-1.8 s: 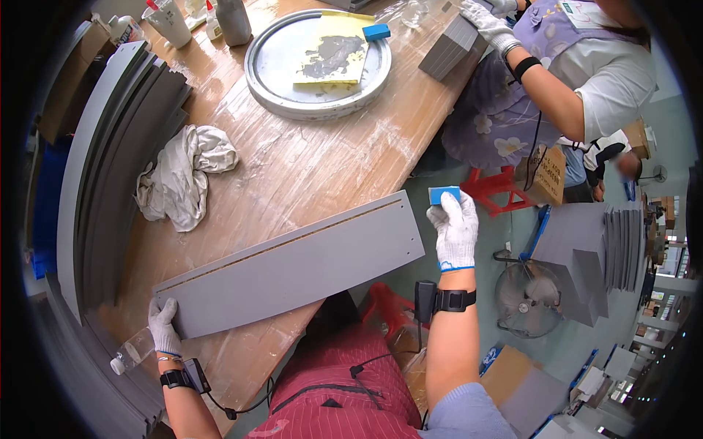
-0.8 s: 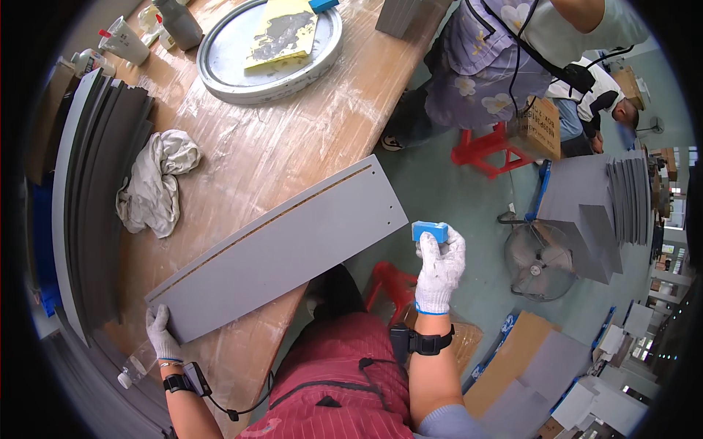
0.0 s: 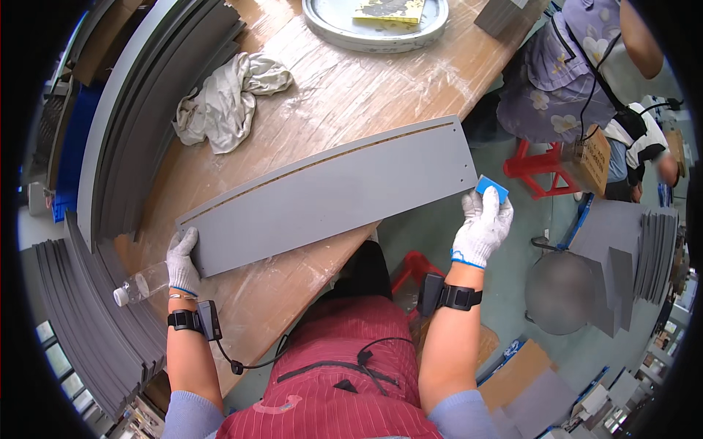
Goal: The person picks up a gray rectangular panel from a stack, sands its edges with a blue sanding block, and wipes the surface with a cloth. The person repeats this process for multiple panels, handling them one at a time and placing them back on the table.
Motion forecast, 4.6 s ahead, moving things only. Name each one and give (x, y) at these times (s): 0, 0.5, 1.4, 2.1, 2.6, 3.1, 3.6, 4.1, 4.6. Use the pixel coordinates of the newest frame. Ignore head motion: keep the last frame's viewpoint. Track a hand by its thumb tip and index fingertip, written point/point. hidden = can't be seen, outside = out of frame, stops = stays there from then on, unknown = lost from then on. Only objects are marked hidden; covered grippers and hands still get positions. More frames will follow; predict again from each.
gray grooved panel: (327, 192) (327, 206) (255, 306) (241, 319) (240, 324) (245, 302) (275, 223) (300, 218) (299, 223)
blue sanding block: (491, 190) (357, 244) (211, 413) (198, 438) (202, 437) (207, 405) (220, 311) (452, 69) (445, 70)
left hand: (191, 228)/(191, 226) (202, 255)/(209, 248) (203, 317)/(225, 293) (201, 317)/(224, 299) (204, 320)/(226, 305) (189, 333)/(208, 315) (174, 328)/(185, 323) (172, 334)/(185, 322) (166, 332)/(180, 320)
right hand: (492, 189)/(497, 188) (352, 248)/(371, 233) (247, 399)/(213, 401) (244, 416)/(198, 435) (246, 418)/(204, 435) (242, 378)/(216, 391) (249, 306)/(221, 294) (446, 81)/(461, 67) (436, 89)/(451, 74)

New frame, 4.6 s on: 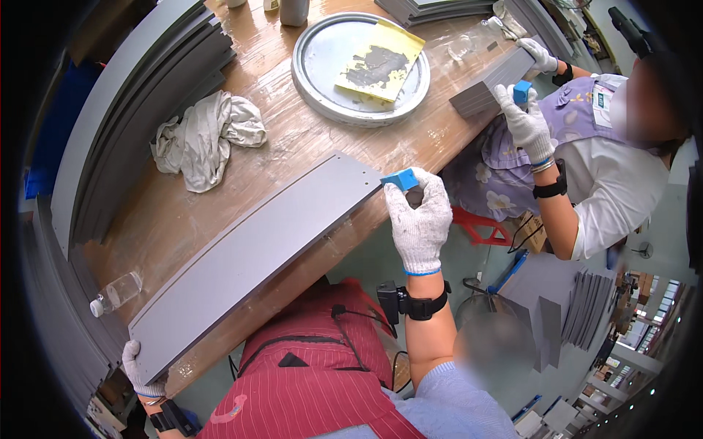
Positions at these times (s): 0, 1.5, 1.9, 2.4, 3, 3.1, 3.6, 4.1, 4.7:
gray grooved panel: (253, 255) (208, 298) (178, 323) (173, 335) (225, 261) (234, 272) (261, 232) (246, 270) (271, 265)
blue sanding block: (400, 181) (372, 91) stops
white cloth: (205, 136) (210, 136) (179, 318) (187, 294) (226, 278) (279, 231) (207, 265) (432, 173) (219, 318)
left hand: (134, 339)/(144, 328) (149, 341)/(150, 322) (167, 359)/(158, 311) (185, 362)/(165, 316) (146, 338)/(146, 318) (145, 338)/(145, 318) (148, 353)/(138, 316) (154, 360)/(135, 330) (136, 366)/(126, 352)
right hand: (389, 187)/(406, 177) (231, 142)/(230, 122) (180, 314)/(157, 283) (186, 298)/(179, 281) (231, 290)/(224, 261) (290, 240)/(297, 211) (206, 293)/(185, 261) (433, 166)/(434, 157) (158, 379)/(136, 366)

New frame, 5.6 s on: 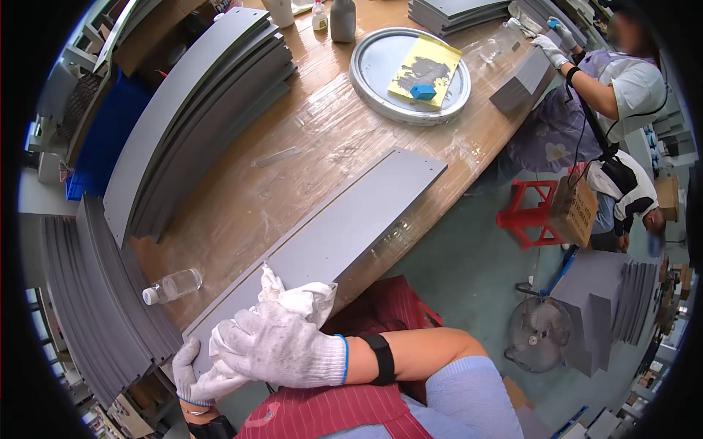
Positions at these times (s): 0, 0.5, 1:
gray grooved panel: (319, 247) (316, 256) (222, 315)
white cloth: (288, 304) (449, 165) (440, 185)
left hand: (194, 339)/(209, 326) (185, 327)/(198, 311) (171, 376)/(165, 353)
right hand: (251, 361)/(228, 345) (453, 168)/(453, 156) (415, 177)/(415, 148)

